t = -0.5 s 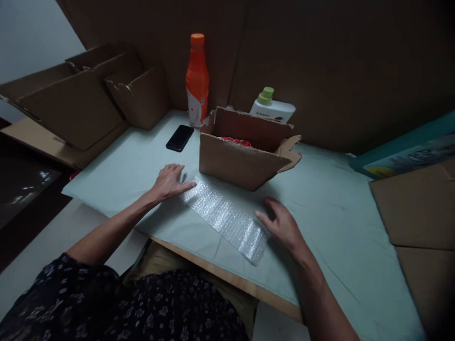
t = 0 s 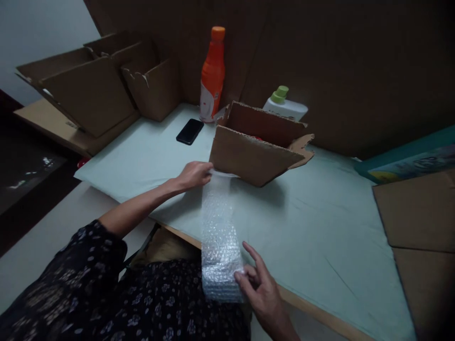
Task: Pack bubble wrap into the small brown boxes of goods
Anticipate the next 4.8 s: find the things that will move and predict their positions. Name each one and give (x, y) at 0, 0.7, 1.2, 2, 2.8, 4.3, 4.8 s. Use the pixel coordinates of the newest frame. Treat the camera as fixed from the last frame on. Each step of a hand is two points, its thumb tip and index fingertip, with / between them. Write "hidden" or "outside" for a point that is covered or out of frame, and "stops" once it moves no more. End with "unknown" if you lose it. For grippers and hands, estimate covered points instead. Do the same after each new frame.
long bubble wrap strip: (221, 239) (223, 214) (223, 207) (223, 213) (220, 214) (224, 222) (311, 130)
left hand: (205, 176)/(209, 174) (199, 240)/(214, 219) (210, 230)/(213, 204) (209, 222)/(214, 208) (211, 211)/(212, 194) (208, 236)/(225, 209) (233, 138)/(239, 142)
right hand: (238, 267)/(239, 244) (240, 247)/(230, 232) (222, 243)/(215, 236) (229, 230)/(229, 219) (225, 216)/(230, 215) (239, 221)/(233, 220) (312, 128)/(323, 132)

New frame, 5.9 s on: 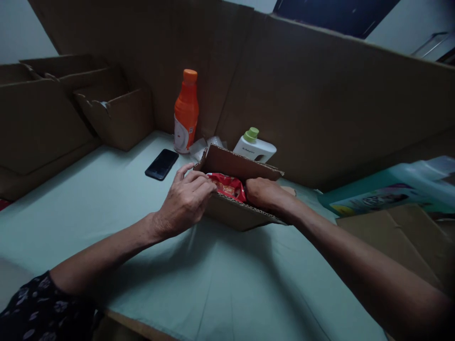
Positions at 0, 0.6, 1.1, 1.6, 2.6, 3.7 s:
brown box of red snack packets: (242, 191) (242, 191) (178, 207) (224, 201) (73, 189) (62, 148)
left hand: (209, 190)/(216, 192) (209, 203)/(208, 176) (136, 244)/(124, 211) (184, 240)/(170, 189) (63, 231)/(26, 219) (122, 197)/(96, 180)
right hand: (243, 190)/(246, 195) (258, 224)/(262, 222) (201, 233)/(204, 236) (231, 240)/(237, 237) (127, 194)/(124, 170) (140, 237)/(133, 226)

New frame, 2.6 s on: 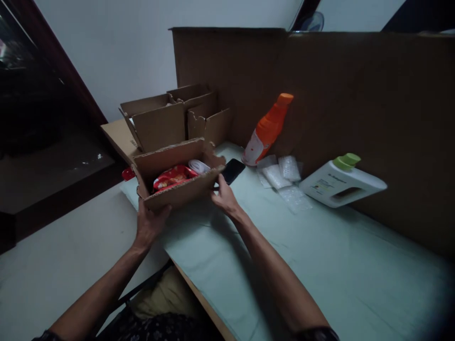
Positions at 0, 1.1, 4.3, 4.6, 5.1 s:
brown box of red snack packets: (178, 177) (177, 148) stops
brown box of white and purple packs: hidden hidden (386, 308) (384, 301) (383, 297)
folded bubble wrap pieces: (281, 172) (281, 172) (295, 176) (284, 178) hidden
left hand: (169, 203)/(153, 188) (199, 192)/(186, 174) (273, 173)/(276, 171) (267, 165)/(270, 166) (275, 181)/(280, 178)
right hand: (208, 191)/(208, 172) (206, 229)/(202, 217) outside outside outside

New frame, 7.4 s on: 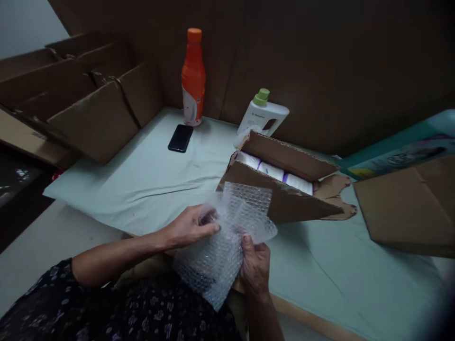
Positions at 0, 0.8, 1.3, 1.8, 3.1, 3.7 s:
bubble wrap sheet: (217, 260) (238, 262) (250, 263) (222, 241) (215, 233) (224, 242)
narrow bubble wrap sheet: (245, 208) (230, 152) (221, 121) stops

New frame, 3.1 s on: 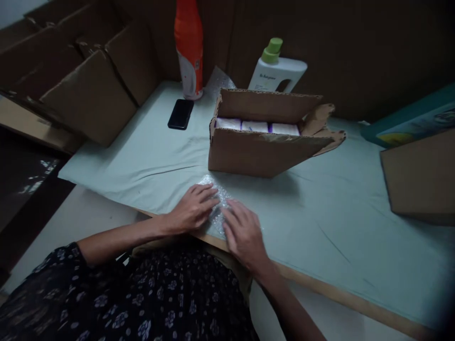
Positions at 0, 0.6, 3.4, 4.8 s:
brown box of white and purple packs: (263, 135) (263, 135) (276, 135) (222, 144)
bubble wrap sheet: (220, 208) (229, 217) (269, 134) (214, 156)
left hand: (206, 206)/(216, 198) (197, 200)/(196, 197) (218, 162)/(208, 124) (185, 186)/(167, 128)
right hand: (231, 223)/(224, 210) (247, 227)/(253, 224) (291, 161)/(295, 156) (202, 137)/(206, 148)

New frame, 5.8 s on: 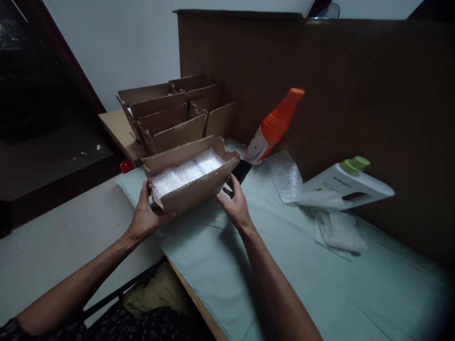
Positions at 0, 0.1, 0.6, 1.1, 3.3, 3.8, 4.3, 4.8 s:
brown box of white and purple packs: (191, 177) (194, 168) (232, 133) (236, 131) (232, 135) stops
narrow bubble wrap sheet: (288, 180) (288, 180) (288, 180) (288, 180) (288, 180) (302, 189) outside outside
brown box of red and white pouches: hidden hidden hidden hidden (339, 306) (327, 285) (303, 262) (285, 245)
left hand: (177, 207)/(148, 174) (183, 200)/(154, 168) (220, 157)/(201, 137) (225, 155)/(211, 147) (239, 268)/(251, 241) (242, 275)/(252, 240) unknown
right hand: (217, 194)/(226, 175) (213, 194)/(221, 178) (216, 207)/(216, 197) (216, 207)/(213, 199) unknown

